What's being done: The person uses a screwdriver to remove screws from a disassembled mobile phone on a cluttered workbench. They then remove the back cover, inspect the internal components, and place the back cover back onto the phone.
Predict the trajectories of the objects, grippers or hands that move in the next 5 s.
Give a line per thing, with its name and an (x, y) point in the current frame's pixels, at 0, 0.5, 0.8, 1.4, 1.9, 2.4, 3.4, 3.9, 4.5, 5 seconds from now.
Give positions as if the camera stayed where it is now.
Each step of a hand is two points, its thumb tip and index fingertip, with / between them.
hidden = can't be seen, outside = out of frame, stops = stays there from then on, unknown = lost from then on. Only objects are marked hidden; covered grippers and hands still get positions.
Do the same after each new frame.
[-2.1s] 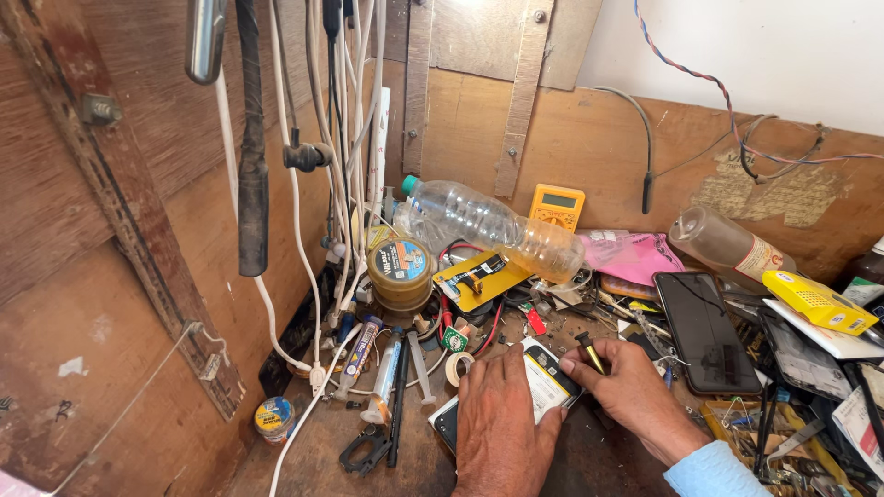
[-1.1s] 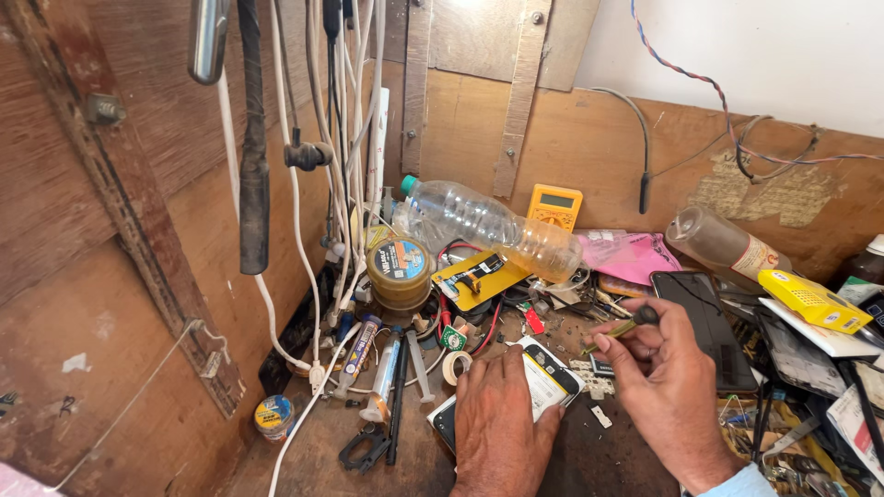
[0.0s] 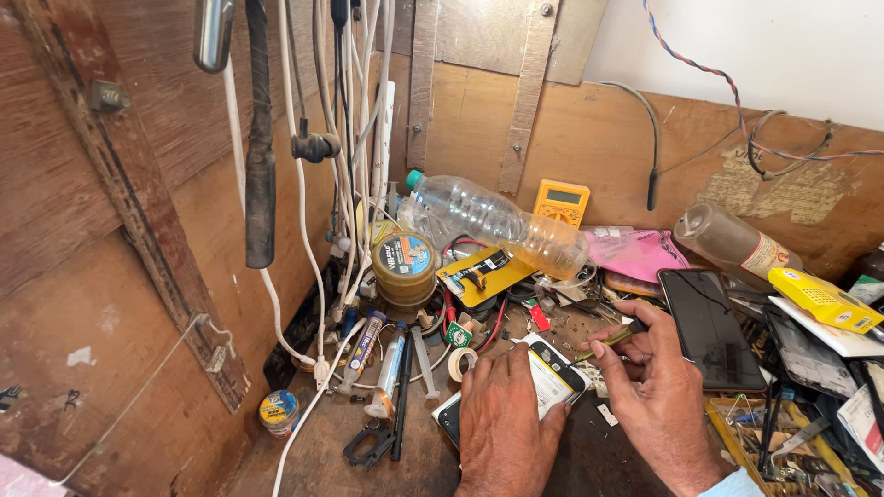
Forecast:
yellow screwdriver with black cap: (612, 340) (605, 330) (601, 327) (600, 328) (599, 325) (596, 325) (598, 324) (598, 325) (597, 324) (682, 342)
right hand: (599, 347)/(622, 304) (584, 332)/(598, 300) (580, 335)/(592, 307) (575, 331)/(596, 305) (577, 332)/(589, 307) (573, 331)/(591, 308) (576, 335)/(591, 307) (574, 331)/(599, 309) (577, 329)/(592, 303) (661, 344)/(665, 327)

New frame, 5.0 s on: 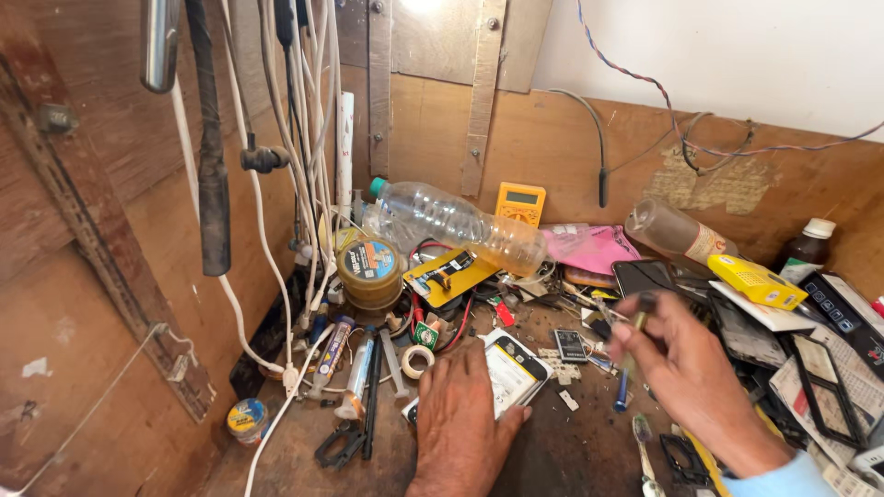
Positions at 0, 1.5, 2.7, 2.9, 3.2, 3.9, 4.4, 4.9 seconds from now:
yellow screwdriver with black cap: (635, 329) (618, 417) (591, 363) (572, 348) (564, 345) (555, 346) stops
left hand: (520, 415)/(478, 339) (520, 403)/(481, 338) (517, 400)/(478, 338) stops
right hand: (617, 332)/(621, 315) (588, 426)/(602, 408) (570, 367)/(582, 365) (551, 347)/(560, 358) (546, 349)/(552, 346) (535, 352)/(543, 351) stops

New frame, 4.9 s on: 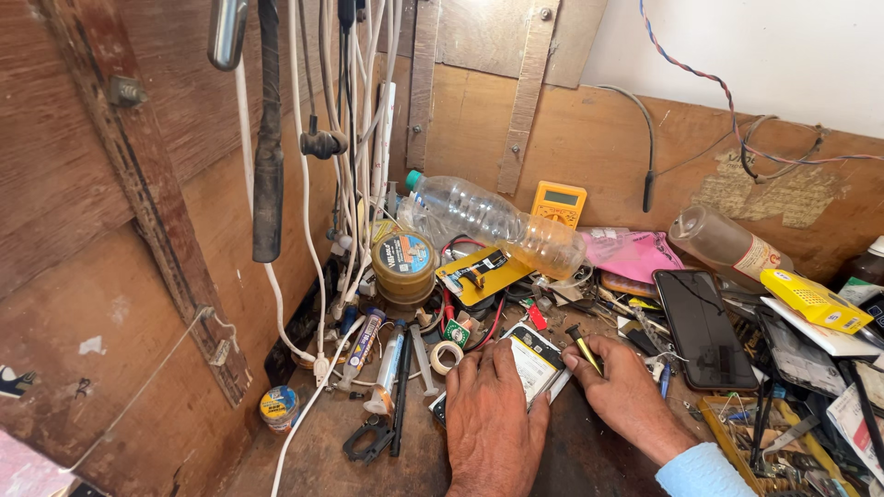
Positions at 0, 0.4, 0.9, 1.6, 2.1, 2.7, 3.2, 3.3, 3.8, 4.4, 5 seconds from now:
yellow screwdriver with black cap: (587, 353) (586, 354) (589, 352) (589, 354) (591, 352) (595, 353) (601, 349) (601, 349) (577, 347) (565, 351) (572, 347)
right hand: (564, 356)/(574, 359) (566, 358)/(572, 357) (567, 357)/(568, 357) (567, 358)/(571, 358) (571, 354)/(578, 353) (575, 348)/(580, 352) (582, 348)/(584, 357) (583, 347)/(585, 358) (560, 349)/(568, 344) (550, 356)/(559, 350) (547, 349)/(562, 345)

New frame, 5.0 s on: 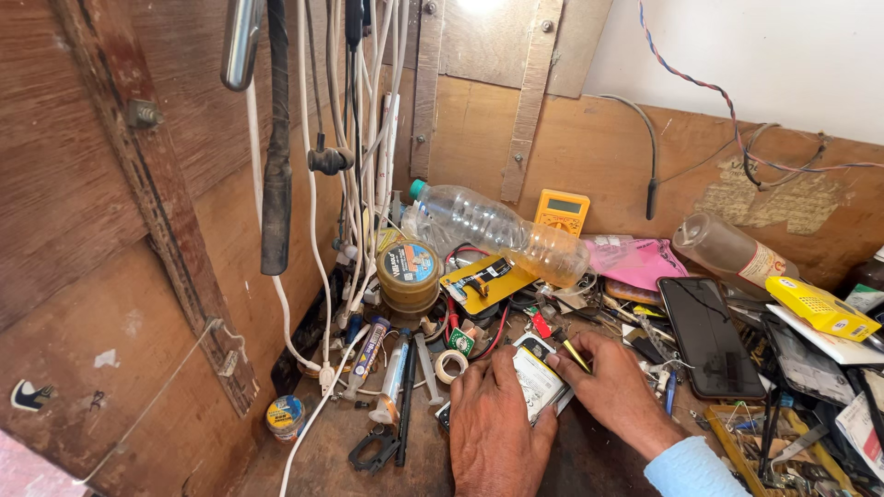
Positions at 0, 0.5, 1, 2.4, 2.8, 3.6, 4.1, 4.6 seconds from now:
yellow screwdriver with black cap: (576, 355) (606, 321) (599, 338) (585, 330) (584, 329) (584, 323) stops
right hand: (551, 357)/(566, 352) (592, 334)/(597, 325) (596, 338)/(606, 303) (569, 332)/(582, 313) (564, 334)/(582, 312) (562, 328)/(580, 305) (559, 329)/(585, 312) (561, 336)/(572, 310)

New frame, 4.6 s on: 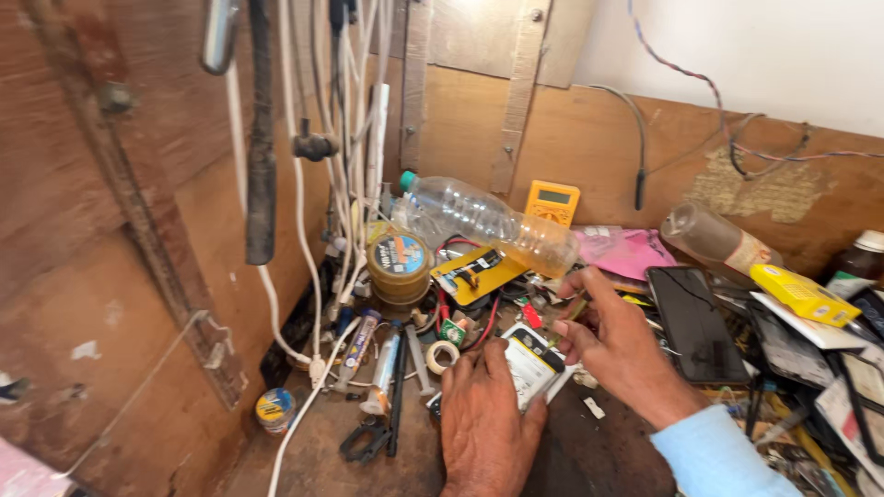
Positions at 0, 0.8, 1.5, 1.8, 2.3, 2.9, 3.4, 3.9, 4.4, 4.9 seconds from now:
yellow screwdriver with black cap: (573, 312) (574, 315) (573, 314) (576, 317) (697, 373) (684, 385) (672, 396) hidden hidden hidden
opened smartphone with exposed battery: (503, 381) (503, 379) (502, 379) (501, 378) (497, 377) (512, 380) (538, 385) (560, 355) stops
left hand: (539, 401)/(502, 346) (538, 403)/(504, 347) (537, 403)/(502, 341) (536, 402)/(503, 341) (537, 400)/(497, 335) (542, 401)/(507, 311) (563, 419)/(523, 311) (454, 285)/(471, 298) (516, 307)/(526, 314) (525, 311)/(519, 299)
right hand: (552, 327)/(562, 300) (551, 321)/(571, 298) (549, 320)/(572, 303) (553, 321)/(575, 309) (676, 367)/(677, 360) (604, 410)/(614, 362) (585, 402)/(566, 366) (596, 381)/(596, 354) (577, 381)/(594, 372) (566, 393)/(580, 376)

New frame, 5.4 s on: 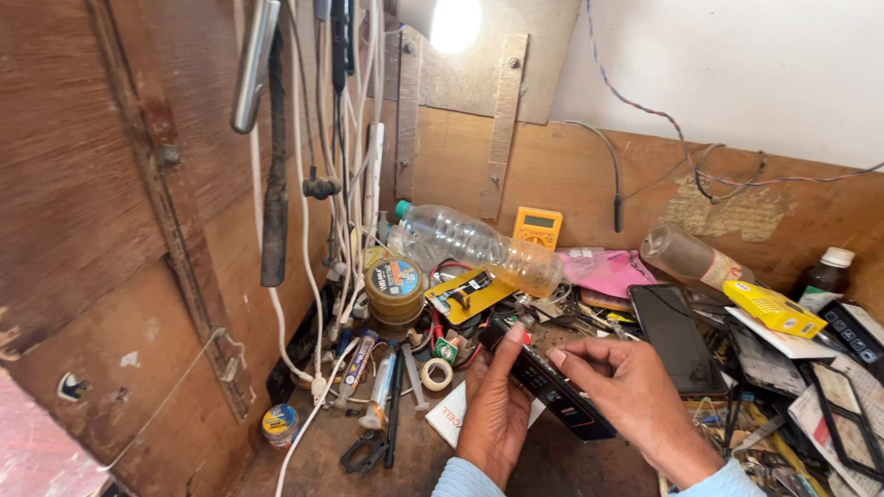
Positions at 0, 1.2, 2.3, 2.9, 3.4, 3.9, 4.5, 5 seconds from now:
opened smartphone with exposed battery: (547, 382) (549, 380) (559, 373) (566, 380) (566, 381) (561, 382) (528, 380) (515, 396)
left hand: (514, 334)/(505, 321) (519, 332)/(511, 320) (488, 325)/(518, 319) (485, 328)/(522, 324) (485, 328)/(522, 324) (510, 327)/(525, 323) (506, 330)/(516, 330) (449, 327)/(509, 316)
right hand: (559, 360)/(551, 362) (556, 356)/(552, 365) (594, 344)/(574, 371) (590, 360)/(584, 365) (605, 359)/(593, 365) (589, 365)/(584, 364) (533, 402)/(536, 368) (569, 395)/(570, 386)

